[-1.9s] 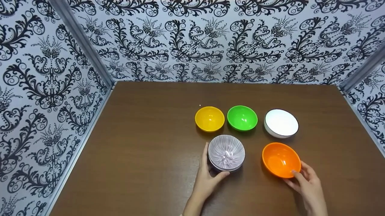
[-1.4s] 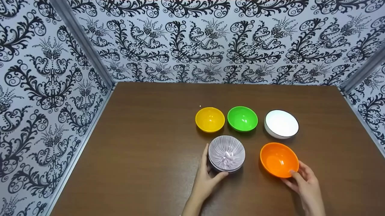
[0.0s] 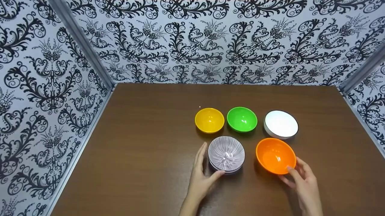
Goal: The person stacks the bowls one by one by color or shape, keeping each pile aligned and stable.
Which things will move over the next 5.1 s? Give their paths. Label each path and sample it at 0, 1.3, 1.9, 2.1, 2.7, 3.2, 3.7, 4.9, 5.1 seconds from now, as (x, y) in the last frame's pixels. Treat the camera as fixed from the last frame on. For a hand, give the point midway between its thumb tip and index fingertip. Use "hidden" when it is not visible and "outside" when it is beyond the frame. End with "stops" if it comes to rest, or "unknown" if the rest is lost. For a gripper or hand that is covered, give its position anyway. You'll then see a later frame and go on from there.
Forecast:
orange plastic bowl: (276, 156) (274, 153) (271, 152) (268, 151) (262, 148) (251, 147) (243, 148) (232, 146) (231, 146)
left hand: (217, 158) (218, 157) (219, 158) (219, 157) (220, 153) (225, 151) (227, 152) (220, 151) (218, 151)
right hand: (291, 162) (289, 159) (286, 157) (284, 157) (277, 153) (266, 150) (259, 150) (245, 153) (244, 153)

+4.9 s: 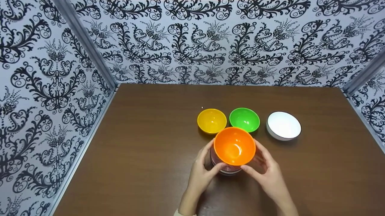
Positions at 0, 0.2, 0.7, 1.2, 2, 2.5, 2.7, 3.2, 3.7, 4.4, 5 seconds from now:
orange plastic bowl: (235, 147) (234, 147) (232, 148) (231, 150) (230, 152) stops
right hand: (248, 154) (247, 154) (245, 155) (244, 157) stops

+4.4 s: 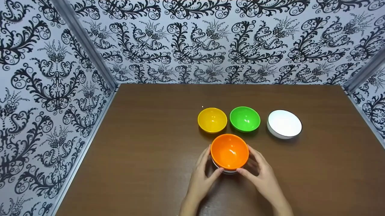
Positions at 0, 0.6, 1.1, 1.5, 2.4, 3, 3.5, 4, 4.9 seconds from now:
right hand: (243, 158) (244, 158) (245, 159) (247, 160) (256, 161) (275, 156) (290, 142) (293, 133) (294, 131)

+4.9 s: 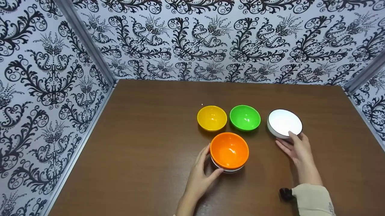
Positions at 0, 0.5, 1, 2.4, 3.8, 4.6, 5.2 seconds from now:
white bowl with dark rim: (285, 124) (285, 124) (285, 123) (279, 120) (263, 121) (250, 128) (242, 135)
left hand: (218, 156) (218, 156) (218, 156) (218, 156) (219, 147) (226, 143) (228, 143)
right hand: (294, 131) (296, 133) (297, 132) (292, 127) (277, 126) (265, 129) (257, 134)

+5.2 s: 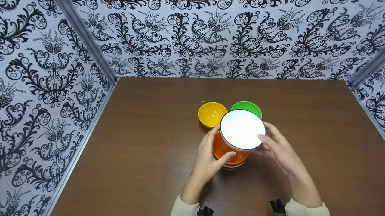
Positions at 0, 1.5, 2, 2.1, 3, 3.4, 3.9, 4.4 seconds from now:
white bowl with dark rim: (242, 130) (234, 138) (233, 140) (233, 140) (231, 142) stops
left hand: (229, 139) (221, 143) (221, 145) (221, 145) (219, 148) unknown
right hand: (259, 130) (247, 146) (246, 148) stops

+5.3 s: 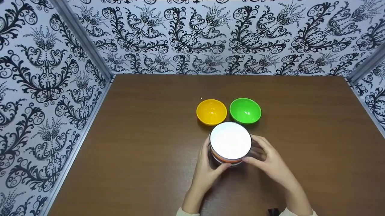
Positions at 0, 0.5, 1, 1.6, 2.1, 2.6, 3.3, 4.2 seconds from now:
right hand: (246, 148) (252, 142) (260, 130) (265, 118) (260, 117) stops

